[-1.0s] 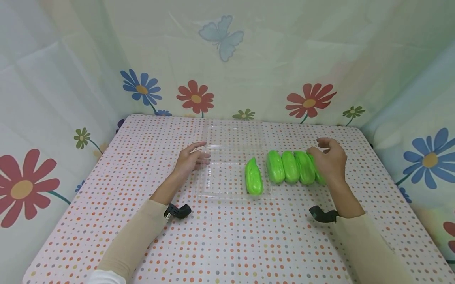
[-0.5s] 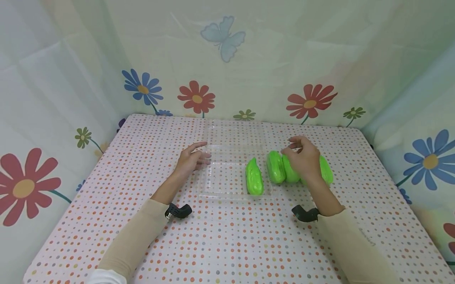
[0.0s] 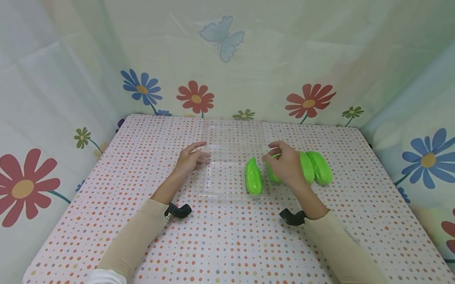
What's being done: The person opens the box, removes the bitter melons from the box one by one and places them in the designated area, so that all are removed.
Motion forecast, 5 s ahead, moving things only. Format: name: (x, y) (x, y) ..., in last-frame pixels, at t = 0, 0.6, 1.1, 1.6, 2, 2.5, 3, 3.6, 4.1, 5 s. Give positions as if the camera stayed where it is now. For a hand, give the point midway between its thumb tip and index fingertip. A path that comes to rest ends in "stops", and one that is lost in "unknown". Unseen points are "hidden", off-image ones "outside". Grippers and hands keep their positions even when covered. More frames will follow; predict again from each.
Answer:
green toy bitter melon: (254, 177) (251, 178) (247, 172) (244, 172) (244, 171) (245, 165) (255, 159) (280, 153) (298, 154) (323, 155)
right hand: (276, 151) (260, 163) (255, 169) (257, 180) (257, 179) (256, 165) (265, 158) (290, 151) (309, 152) (335, 151)

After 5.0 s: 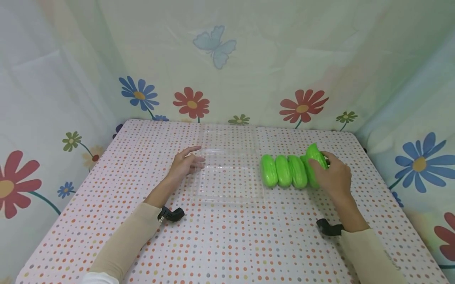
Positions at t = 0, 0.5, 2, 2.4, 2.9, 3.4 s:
green toy bitter melon: (316, 159) (326, 161) (325, 169) (323, 170) stops
right hand: (328, 155) (338, 156) (339, 161) (336, 164) (334, 166) (339, 162)

